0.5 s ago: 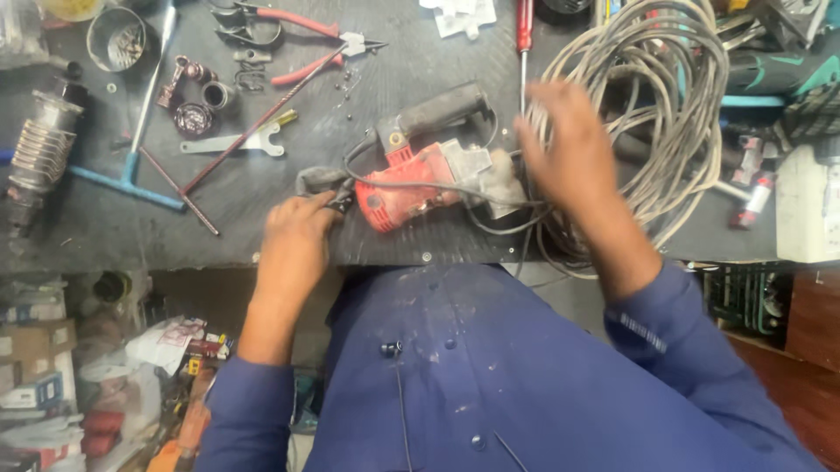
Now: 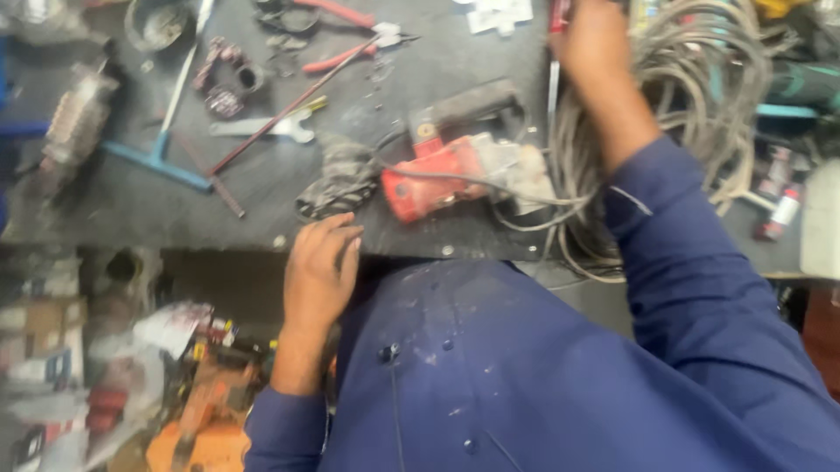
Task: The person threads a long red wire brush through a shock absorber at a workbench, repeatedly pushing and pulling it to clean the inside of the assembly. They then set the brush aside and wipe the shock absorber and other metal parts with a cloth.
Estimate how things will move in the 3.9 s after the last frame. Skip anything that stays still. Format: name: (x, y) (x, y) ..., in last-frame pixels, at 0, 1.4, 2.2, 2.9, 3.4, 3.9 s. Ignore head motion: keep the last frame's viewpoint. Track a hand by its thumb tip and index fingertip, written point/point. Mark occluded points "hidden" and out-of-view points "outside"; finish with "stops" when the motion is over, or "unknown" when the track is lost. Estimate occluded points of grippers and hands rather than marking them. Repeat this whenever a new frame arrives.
long red T-handled wire brush: (291, 106) (351, 172) outside outside (839, 33) (839, 33)
dirty grey striped cloth: (339, 180) (339, 180) (343, 161) stops
left hand: (358, 242)/(357, 230) (326, 162)/(328, 154) (346, 221)/(354, 175) (348, 196)/(348, 181) (344, 191)/(337, 183) (345, 193)/(334, 187)
right hand: (547, 15)/outside (459, 221)/(453, 187) outside unknown

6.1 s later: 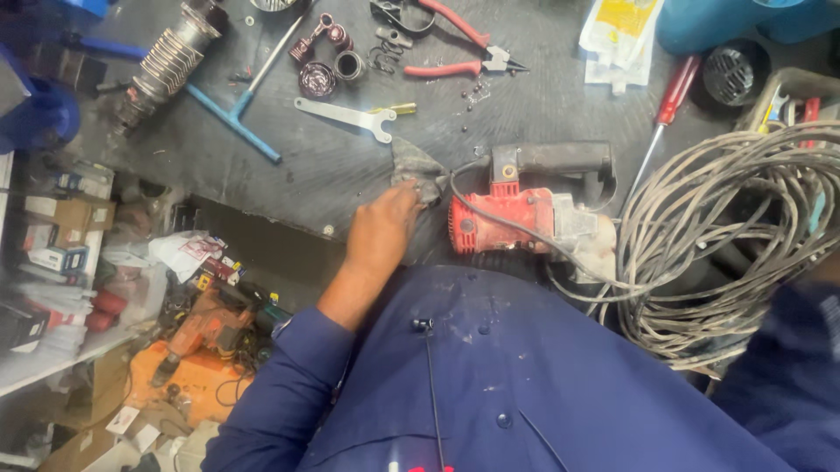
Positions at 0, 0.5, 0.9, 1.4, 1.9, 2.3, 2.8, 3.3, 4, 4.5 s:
dirty grey striped cloth: (417, 170) (409, 173) (411, 171) (373, 155) (347, 202) (389, 236) (400, 247) (423, 275) (408, 247) (366, 286)
left hand: (416, 206)/(415, 193) (454, 233)/(452, 201) (426, 225)/(429, 188) (369, 197)/(378, 167) (317, 204)/(342, 197) (273, 305)/(389, 248) (221, 167)/(357, 83) (415, 297)/(454, 270) (387, 234)/(441, 241) (314, 361)/(368, 306)

